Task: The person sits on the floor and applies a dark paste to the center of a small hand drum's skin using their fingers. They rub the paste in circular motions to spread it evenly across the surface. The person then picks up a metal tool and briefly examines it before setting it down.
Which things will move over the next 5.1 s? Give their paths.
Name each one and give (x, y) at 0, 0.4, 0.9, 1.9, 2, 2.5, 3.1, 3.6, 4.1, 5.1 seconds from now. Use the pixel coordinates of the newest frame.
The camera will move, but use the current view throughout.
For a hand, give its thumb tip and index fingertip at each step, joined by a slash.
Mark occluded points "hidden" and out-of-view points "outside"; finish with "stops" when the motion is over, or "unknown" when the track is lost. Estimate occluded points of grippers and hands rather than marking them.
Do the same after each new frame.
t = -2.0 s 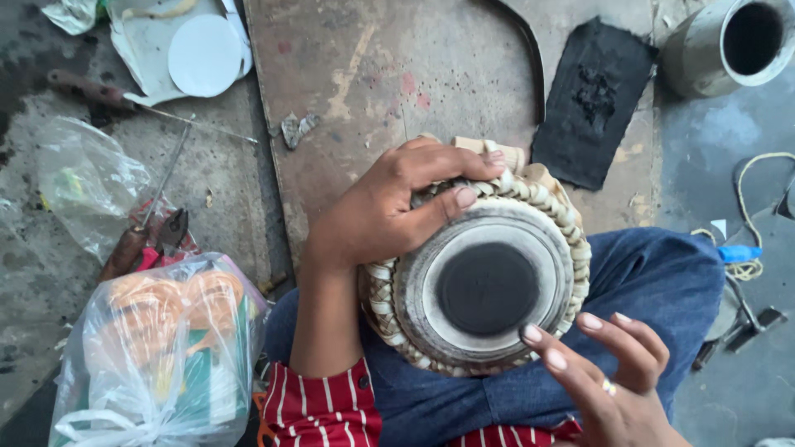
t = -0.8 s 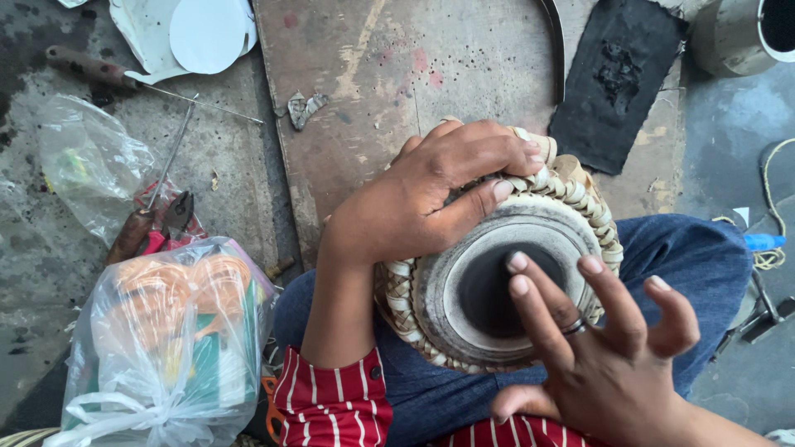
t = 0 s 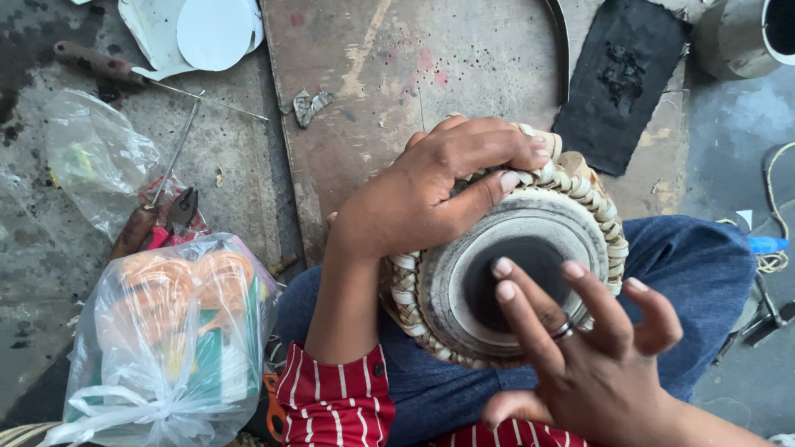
small tabla drum with black center: (513, 278) (511, 274) (515, 266) (501, 217) (496, 206) (488, 196) (499, 209) stops
curved metal scraper strip: (562, 31) (562, 31) (562, 31) (562, 31) (562, 31) (562, 31) (577, 12) (711, 321) (702, 314) (663, 390)
left hand: (506, 186)/(537, 162) (505, 176)/(533, 156) (508, 173)/(537, 148) (474, 122)/(502, 100) (466, 110)/(492, 89) (453, 90)/(478, 80) (419, 211)/(427, 189) (612, 312)/(609, 300) (582, 284)/(575, 285) (551, 348)/(557, 348)
right hand: (484, 422)/(514, 297) (529, 383)/(553, 293) (488, 415)/(515, 290) (604, 356)/(658, 257) (598, 382)/(651, 266) (588, 301)/(611, 198) (592, 86)/(595, 97) (592, 351)/(582, 330) (781, 443)/(647, 445) (755, 345)/(644, 297)

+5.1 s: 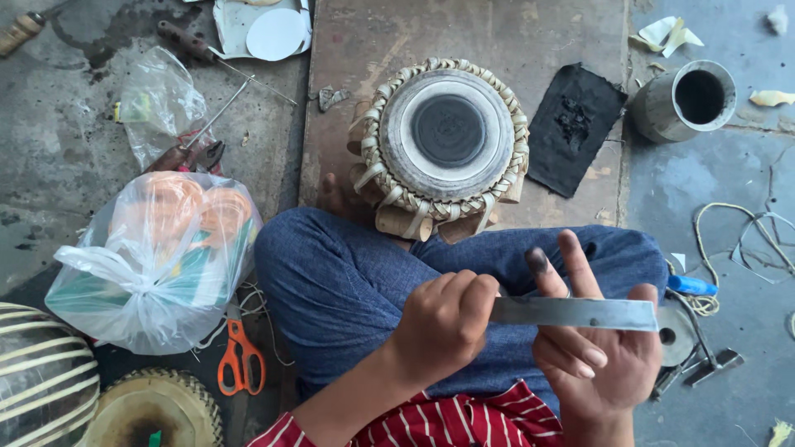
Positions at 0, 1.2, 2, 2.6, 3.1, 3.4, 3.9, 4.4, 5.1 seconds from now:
curved metal scraper strip: (559, 312) (551, 307) (546, 249) (569, 230) (540, 256) (558, 280) (523, 271) (509, 276) (475, 105)
left hand: (483, 293)/(487, 289) (472, 292)/(474, 290) (506, 290)/(506, 266) (539, 276)/(532, 273) (508, 298)/(502, 295) (517, 320)/(510, 317) (487, 317)/(479, 312) (461, 304)/(457, 294) (390, 143)/(397, 117)
right hand: (641, 302)/(558, 255) (575, 270)/(556, 258) (530, 289)/(512, 255) (587, 229)/(576, 233) (577, 160)/(579, 161) (577, 150)/(578, 150) (578, 138)/(576, 140) (561, 240)/(558, 215) (565, 191)/(552, 156)

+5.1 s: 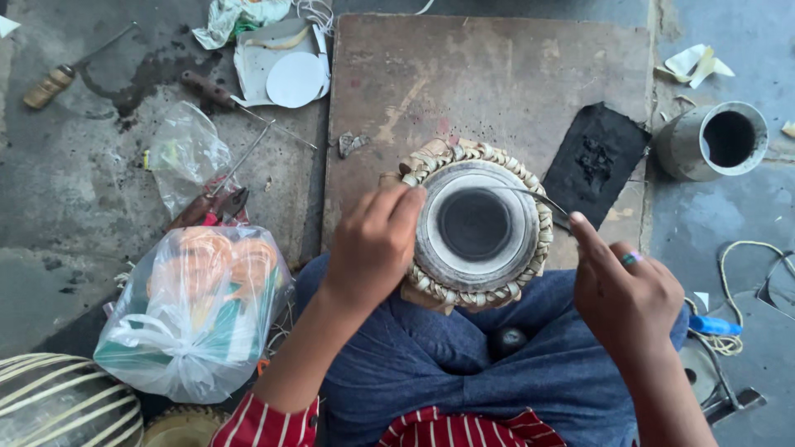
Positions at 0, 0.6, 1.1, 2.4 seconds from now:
curved metal scraper strip: (499, 189) (508, 277) (503, 199) (516, 279)
left hand: (414, 212)/(421, 189) (428, 282)/(434, 266) (426, 223)/(429, 214) (428, 274)/(437, 266)
right hand: (588, 253)/(576, 222) (598, 334)/(586, 299) (592, 287)/(579, 247) (611, 343)/(590, 297)

